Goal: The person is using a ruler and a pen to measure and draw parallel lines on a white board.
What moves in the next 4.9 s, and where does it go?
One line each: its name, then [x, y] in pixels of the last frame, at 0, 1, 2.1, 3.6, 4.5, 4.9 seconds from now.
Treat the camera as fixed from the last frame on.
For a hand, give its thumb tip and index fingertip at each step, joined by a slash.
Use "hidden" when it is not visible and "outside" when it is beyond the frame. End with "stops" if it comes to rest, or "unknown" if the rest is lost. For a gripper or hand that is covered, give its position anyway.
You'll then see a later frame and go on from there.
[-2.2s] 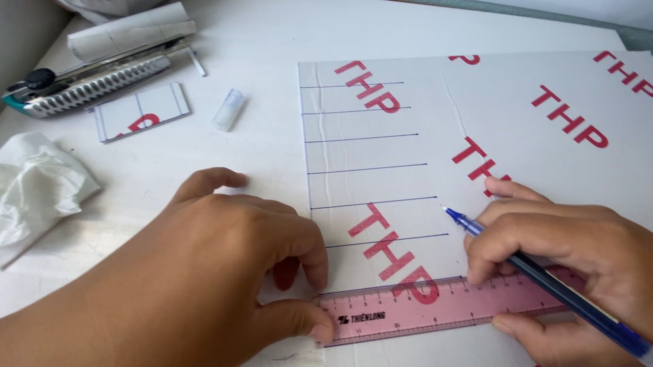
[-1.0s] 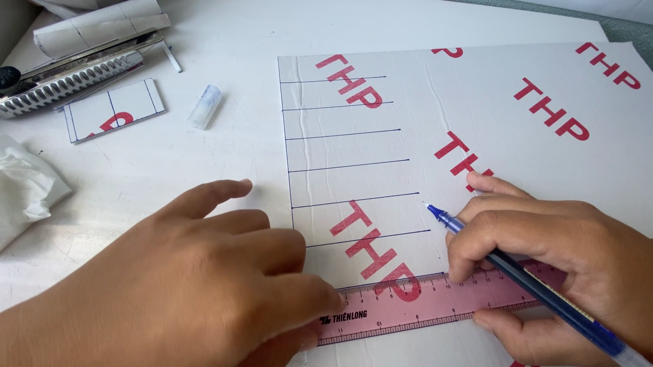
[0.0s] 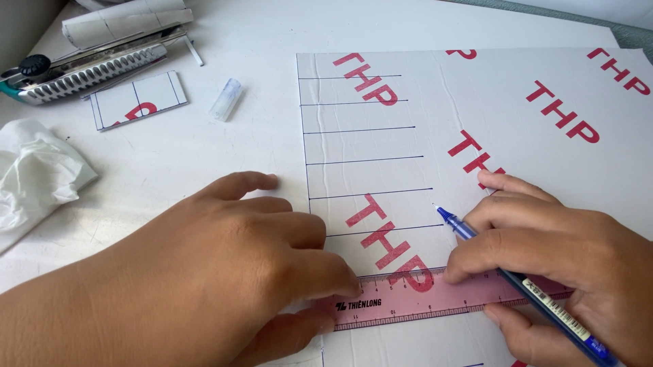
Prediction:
pink transparent ruler: [469, 290] [420, 298] [431, 308] [425, 300] [462, 292] [468, 291]
blue pen: [525, 287] [474, 269] [485, 261] [483, 261] [569, 303] [562, 313]
left hand: [327, 315]/[345, 294] [330, 318]/[349, 294] [312, 320]/[298, 304] [321, 318]/[347, 295] [339, 305]/[342, 292] [371, 314]/[363, 293]
right hand: [491, 305]/[452, 280] [458, 280]/[440, 290] [433, 292]/[514, 312] [442, 289]/[435, 282] [490, 281]/[472, 278] [500, 279]/[487, 290]

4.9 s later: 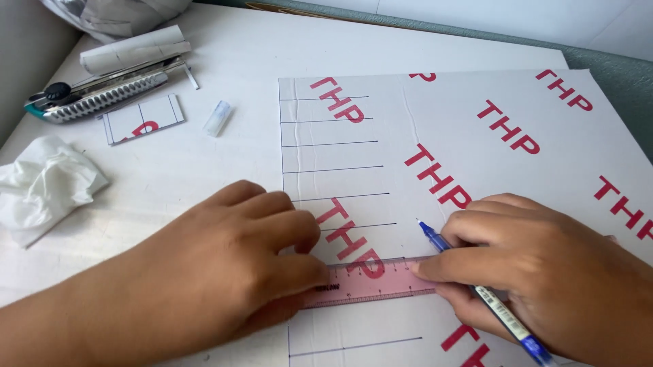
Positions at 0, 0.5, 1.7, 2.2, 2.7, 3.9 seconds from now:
pink transparent ruler: [408, 277] [407, 286] stops
blue pen: [486, 296] [479, 300] [483, 273] [482, 271] [482, 267] [488, 315]
left hand: [323, 295]/[321, 279] [310, 313]/[320, 286] [277, 302]/[273, 294] [278, 303]/[272, 291] [279, 298]/[272, 290] [318, 307]/[334, 292]
right hand: [440, 270]/[428, 278] [431, 288]/[420, 287] [451, 300]/[436, 274] [452, 299]/[435, 273] [454, 300]/[433, 270] [434, 298]/[420, 274]

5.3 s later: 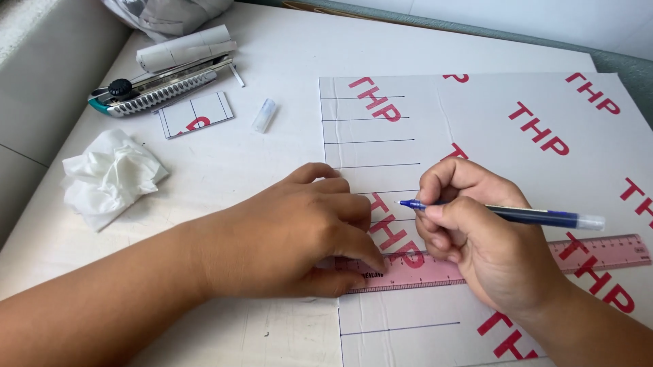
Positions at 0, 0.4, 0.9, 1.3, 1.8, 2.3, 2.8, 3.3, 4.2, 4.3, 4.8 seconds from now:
pink transparent ruler: [449, 268] [442, 267] [448, 261] [456, 258] [457, 261] [446, 265] [445, 261] [403, 272] stops
blue pen: [505, 214] [499, 212] [505, 181] [500, 173] [510, 182] [513, 170] [502, 169] [481, 216] [468, 206] stops
left hand: [363, 285]/[380, 272] [349, 276]/[345, 268] [338, 267]/[326, 270] [342, 263]/[327, 267] [345, 277]/[348, 265] [342, 283]/[351, 270] [346, 270]/[355, 268] [347, 275]/[358, 274] [348, 275]/[365, 272] stops
right hand: [435, 208]/[430, 207] [431, 209]/[424, 208] [452, 200]/[439, 183] [470, 189]/[453, 172] [449, 194]/[440, 198] [460, 178]/[455, 186] [444, 180]/[436, 184] [399, 237]/[409, 246] stops

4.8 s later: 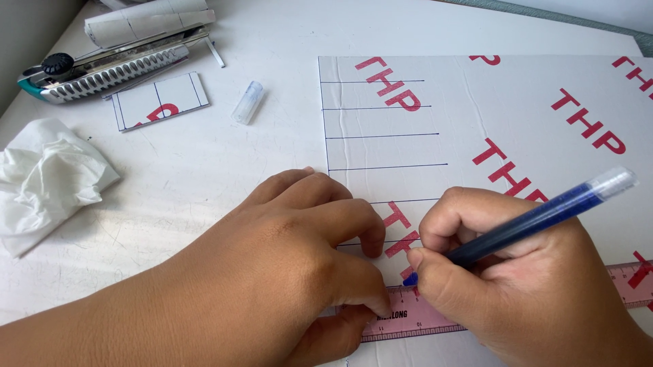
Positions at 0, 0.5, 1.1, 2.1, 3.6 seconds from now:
pink transparent ruler: [435, 318] [433, 317] [433, 316] [528, 322] [517, 308]
blue pen: [519, 228] [522, 224] [522, 224] [550, 200] [547, 292]
left hand: [367, 320]/[389, 313] [365, 318]/[389, 313] [364, 317]/[387, 311] [365, 324]/[383, 322] [359, 340]/[416, 321]
right hand: [425, 264]/[437, 280] [419, 257]/[436, 279] [419, 255]/[439, 277] [455, 208]/[425, 223] [469, 318]/[458, 272]

